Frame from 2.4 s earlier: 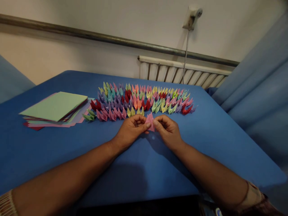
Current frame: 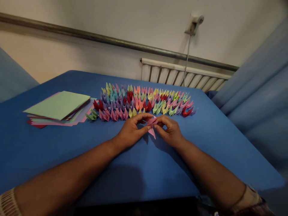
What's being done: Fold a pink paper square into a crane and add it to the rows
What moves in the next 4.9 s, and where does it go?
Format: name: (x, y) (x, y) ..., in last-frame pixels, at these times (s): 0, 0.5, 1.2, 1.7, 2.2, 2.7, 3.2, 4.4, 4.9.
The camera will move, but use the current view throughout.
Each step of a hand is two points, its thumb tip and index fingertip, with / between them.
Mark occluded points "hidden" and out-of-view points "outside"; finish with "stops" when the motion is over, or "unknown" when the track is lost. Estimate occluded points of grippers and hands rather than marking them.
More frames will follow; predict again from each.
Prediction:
left hand: (153, 127)/(153, 117) (152, 123)/(151, 125) (152, 125)/(151, 126) (148, 125)/(148, 126) (143, 128)/(143, 129) (144, 127)/(143, 128) (150, 125)/(149, 128) (149, 119)/(150, 118) (151, 126)/(148, 123)

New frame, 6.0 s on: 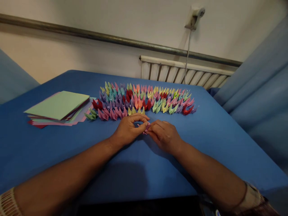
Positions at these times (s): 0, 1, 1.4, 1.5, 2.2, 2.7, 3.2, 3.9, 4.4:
left hand: (149, 123)/(149, 126) (149, 124)/(149, 127) (148, 122)/(149, 126) (148, 122)/(148, 126) (147, 117)/(149, 121) (151, 124)/(151, 122) (148, 128)/(149, 125) (149, 130)/(150, 130) (146, 131)/(148, 131)
right hand: (147, 132)/(148, 133) (147, 127)/(150, 129) (147, 127)/(151, 129) (146, 127)/(150, 129) (148, 126)/(150, 127) (155, 128)/(155, 122) (153, 128)/(153, 129) (156, 129)/(153, 131) (156, 131)/(156, 133)

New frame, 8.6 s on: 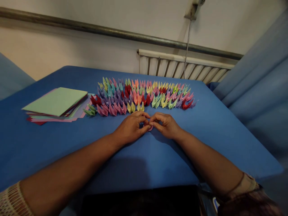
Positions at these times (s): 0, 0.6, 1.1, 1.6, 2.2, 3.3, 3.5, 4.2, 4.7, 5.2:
left hand: (152, 127)/(149, 128) (151, 126)/(148, 128) (151, 125)/(148, 128) (151, 125)/(149, 128) (142, 112)/(139, 111) (147, 126)/(146, 127) (149, 125)/(146, 127) (149, 125)/(145, 129) (148, 121)/(146, 125) (149, 125)/(148, 125)

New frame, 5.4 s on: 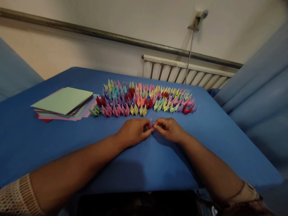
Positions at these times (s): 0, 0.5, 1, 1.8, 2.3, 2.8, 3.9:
pink paper crane: (152, 127) (152, 127) (152, 127) (153, 117) (151, 112) stops
left hand: (152, 130)/(149, 129) (149, 129)/(147, 132) (149, 129)/(145, 133) (152, 135)/(149, 138) stops
right hand: (155, 127)/(155, 130) (155, 128)/(153, 131) (156, 128)/(154, 131) (159, 117)/(157, 117) (155, 111)/(154, 111) stops

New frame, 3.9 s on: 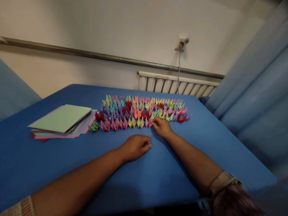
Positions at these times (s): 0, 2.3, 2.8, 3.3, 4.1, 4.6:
light green paper square: (62, 118) (67, 112) (77, 109) (90, 104) (156, 144) (157, 142)
left hand: (151, 146)/(148, 150) (79, 118)/(70, 119) unknown
right hand: (153, 123)/(152, 124) (155, 140)/(150, 142) (154, 140)/(151, 141) (151, 138)/(152, 140) (163, 140)/(162, 138) (165, 140)/(165, 139)

